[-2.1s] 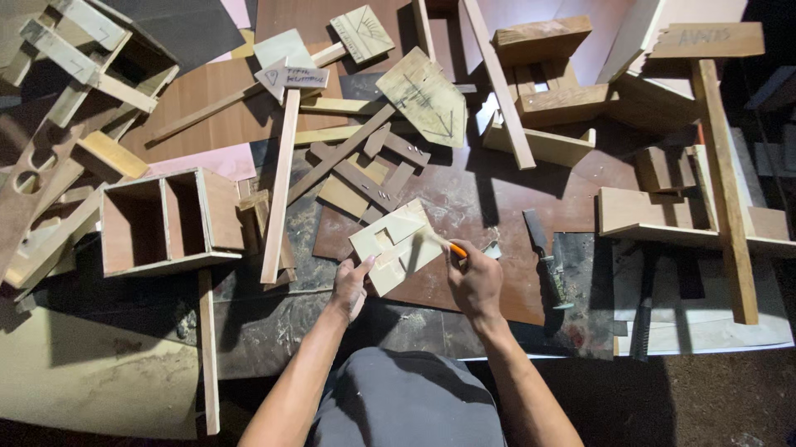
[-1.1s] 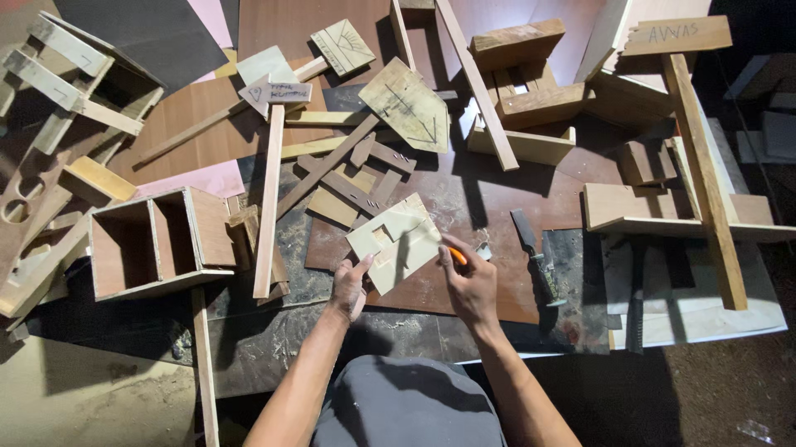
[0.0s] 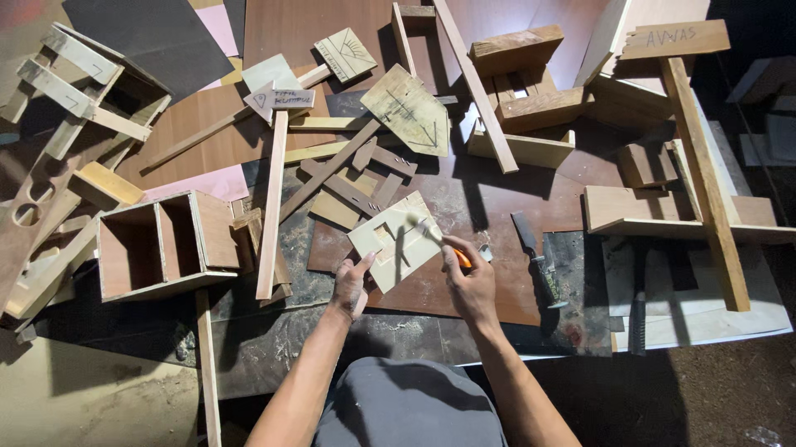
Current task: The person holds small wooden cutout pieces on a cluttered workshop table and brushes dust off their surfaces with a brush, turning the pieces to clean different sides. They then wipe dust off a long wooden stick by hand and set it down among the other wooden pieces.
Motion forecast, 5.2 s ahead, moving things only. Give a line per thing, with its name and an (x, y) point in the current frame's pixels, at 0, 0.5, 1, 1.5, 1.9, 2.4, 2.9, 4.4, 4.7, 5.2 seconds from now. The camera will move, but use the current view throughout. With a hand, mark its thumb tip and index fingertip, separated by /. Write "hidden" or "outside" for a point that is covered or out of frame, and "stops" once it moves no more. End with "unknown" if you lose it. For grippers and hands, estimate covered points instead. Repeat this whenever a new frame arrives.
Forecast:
paintbrush with orange handle tip: (439, 240) (440, 239) (433, 247) (436, 251) (440, 236) (432, 259) (423, 253) (420, 270) (427, 266) (422, 249)
right hand: (447, 251)/(445, 240) (447, 250)/(444, 234) (443, 247)/(436, 242) (444, 242)/(430, 245) (450, 252)/(442, 240) (441, 252)/(431, 256) (436, 263)/(431, 253) (429, 269)/(422, 264) (437, 273)/(431, 263) (425, 256)/(426, 244)

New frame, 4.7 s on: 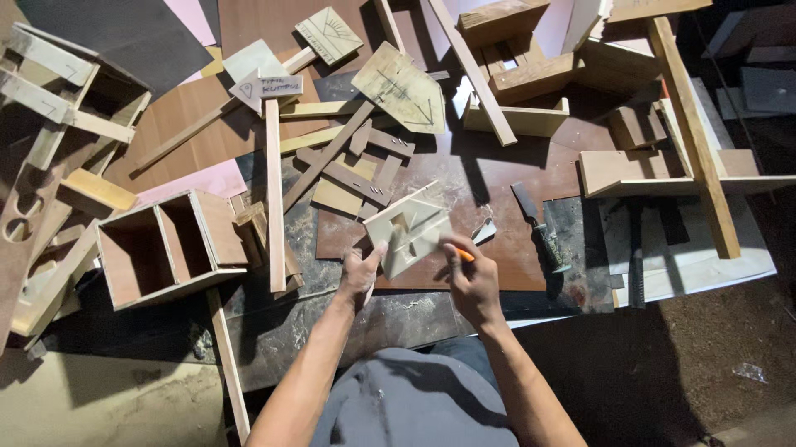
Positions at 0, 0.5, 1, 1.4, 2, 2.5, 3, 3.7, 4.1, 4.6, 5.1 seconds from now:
small plywood plaque with cross and heart cutouts: (408, 230) (404, 226) (395, 228) (395, 227) (396, 230) (397, 231) (397, 225) (389, 221) (386, 218) (387, 216) (387, 227)
paintbrush with orange handle tip: (438, 243) (432, 228) (426, 209) (405, 234) (424, 217) (429, 217) (421, 220) (436, 223) (438, 243) (423, 234) (412, 246)
left hand: (386, 245)/(390, 240) (381, 242)/(385, 233) (370, 244)/(378, 233) (364, 245)/(377, 234) (370, 245)/(374, 235) (371, 244)/(375, 231) (370, 241)/(377, 229) (358, 239)/(365, 225) (356, 238)/(363, 224) (359, 232)/(367, 224) (368, 206)/(365, 227)
right hand: (448, 250)/(441, 240) (437, 235)/(435, 222) (424, 225)/(428, 206) (418, 225)/(406, 229) (426, 221)/(429, 206) (430, 221)/(432, 205) (428, 225)/(428, 214) (441, 224)/(434, 219) (445, 227)/(434, 240) (436, 241)/(431, 230) (420, 250)/(410, 239)

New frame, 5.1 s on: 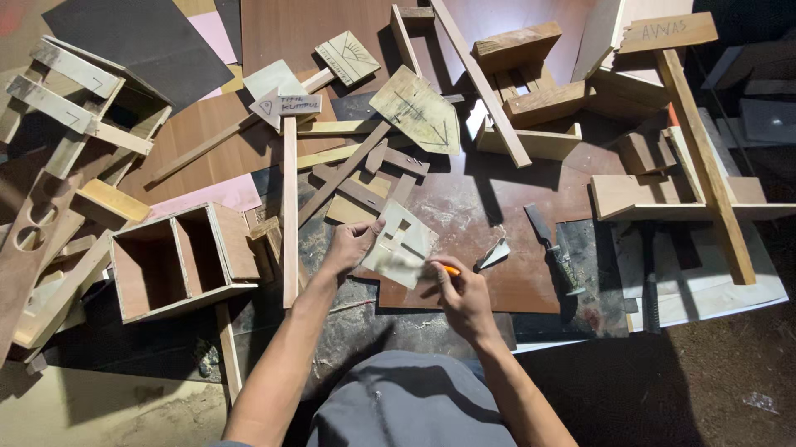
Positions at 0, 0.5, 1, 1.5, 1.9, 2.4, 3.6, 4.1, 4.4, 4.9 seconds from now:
small plywood plaque with cross and heart cutouts: (399, 245) (404, 259) (418, 238) (414, 213) (408, 216) (409, 221) (410, 226) (410, 226) (419, 237) (422, 240)
paintbrush with orange handle tip: (428, 264) (464, 266) (472, 280) (467, 267) (463, 272) (462, 272) (463, 242) (451, 260) (430, 239) (449, 231)
left hand: (382, 223)/(376, 244) (379, 224)/(379, 243) (353, 201)/(368, 215) (383, 241)/(385, 245) (380, 244)/(383, 246) (382, 247)/(383, 246) (383, 227)/(391, 219) (383, 228)/(391, 218) (390, 241)/(396, 222) (393, 246)/(403, 242)
right hand: (436, 269)/(426, 257) (458, 256)/(457, 273) (448, 249)/(441, 242) (445, 240)/(438, 231) (439, 244)/(433, 239) (441, 242)/(436, 241) (459, 238)/(458, 223) (444, 247)/(435, 259) (432, 246)/(422, 233) (453, 235)/(442, 227)

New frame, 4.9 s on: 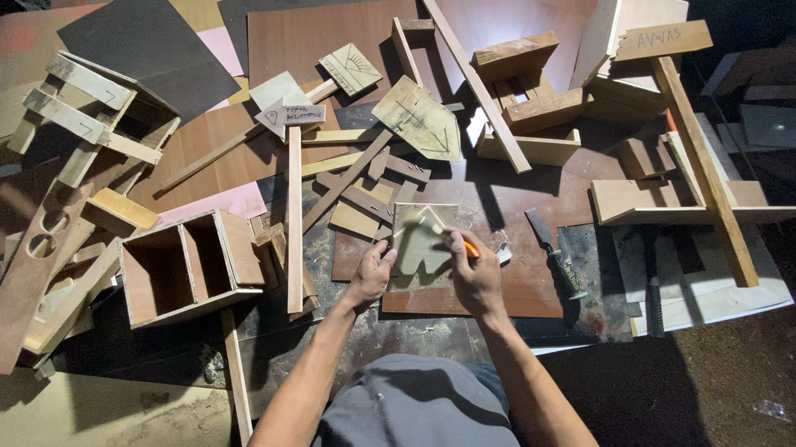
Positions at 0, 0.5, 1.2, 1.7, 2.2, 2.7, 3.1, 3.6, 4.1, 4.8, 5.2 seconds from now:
small plywood plaque with cross and heart cutouts: (424, 246) (425, 246) (419, 247) (411, 240) (408, 236) (411, 238) (416, 242) (420, 246) stops
paintbrush with orange handle tip: (450, 236) (447, 253) (477, 234) (473, 234) (464, 263) (463, 235) (456, 247) (440, 254) (436, 275) (454, 249) (447, 264)
left hand: (396, 251)/(405, 248) (395, 253)/(404, 242) (389, 251)/(398, 243) (384, 242)/(392, 235) (380, 239)/(388, 231) (386, 240)/(394, 231) (388, 245)/(398, 234) (393, 249)/(402, 240) stops
right hand: (455, 240)/(444, 232) (441, 243)/(423, 243) (481, 234)/(472, 229) (479, 240)/(471, 235) (468, 244)/(452, 262) (467, 248)/(464, 235) (463, 247)/(451, 239) (457, 251)/(442, 250) (460, 242)/(439, 264) (481, 235)/(457, 244) (477, 231)/(457, 255)

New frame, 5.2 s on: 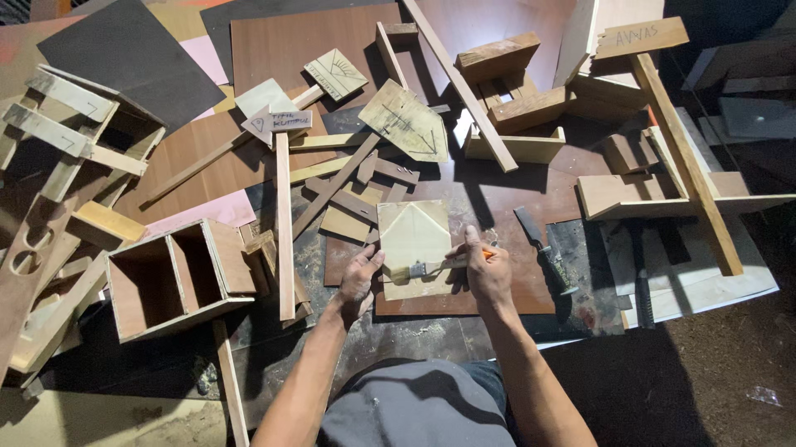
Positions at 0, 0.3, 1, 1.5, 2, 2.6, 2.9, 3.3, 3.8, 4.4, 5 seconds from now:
small plywood plaque with cross and heart cutouts: (415, 248) (413, 251) (408, 252) (406, 254) (406, 258) (402, 266) (407, 274) (408, 280) (406, 279) (425, 262) (533, 224)
paintbrush with orange handle tip: (438, 264) (431, 249) (436, 261) (433, 263) (434, 268) (439, 271) (440, 284) (429, 273) (421, 277) (438, 256) (542, 228)
left hand: (383, 252)/(393, 245) (382, 255)/(391, 245) (380, 256)/(384, 247) (377, 259)/(385, 252) (379, 261)/(386, 254) (379, 275)/(386, 266) (382, 279)/(390, 272) (382, 282)/(391, 276) (378, 279)/(388, 271) (397, 271)/(399, 267) (348, 302)/(356, 302)
right hand: (466, 231)/(448, 255) (450, 243)/(443, 245) (434, 261)/(430, 251) (432, 272)/(435, 257) (438, 269)/(430, 263) (440, 275)/(441, 265) (446, 278)/(448, 271) (447, 277)/(449, 269) (439, 287)/(437, 290) (441, 267)/(436, 277) (541, 234)/(533, 242)

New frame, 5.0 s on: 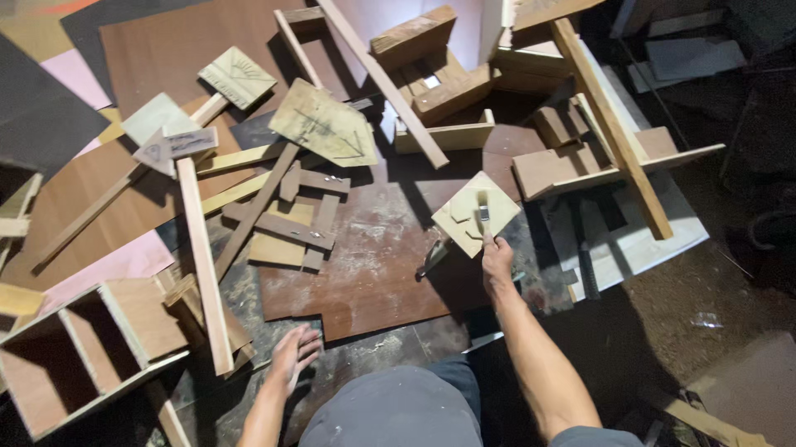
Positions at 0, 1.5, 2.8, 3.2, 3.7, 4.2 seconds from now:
small plywood plaque with cross and heart cutouts: (475, 214) (523, 251) (542, 246) stops
paintbrush with orange handle tip: (484, 217) (537, 268) (539, 259) stops
folded piece of sandpaper: (434, 257) (434, 257) (434, 257) (327, 264) (267, 276) (317, 272)
long wooden stick with lettered arrow sign: (201, 250) (201, 250) (201, 250) (204, 238) (230, 240) (337, 255)
left hand: (301, 323)/(311, 320) (489, 259)/(487, 261) (288, 274)/(272, 261) (240, 315)/(201, 305) (273, 326)/(248, 320) (332, 352)/(302, 339)
right hand: (486, 221)/(480, 228) (522, 274)/(511, 263) (402, 265)/(429, 259) (354, 266)/(361, 254) (291, 283)/(290, 276) (329, 279)/(326, 274)

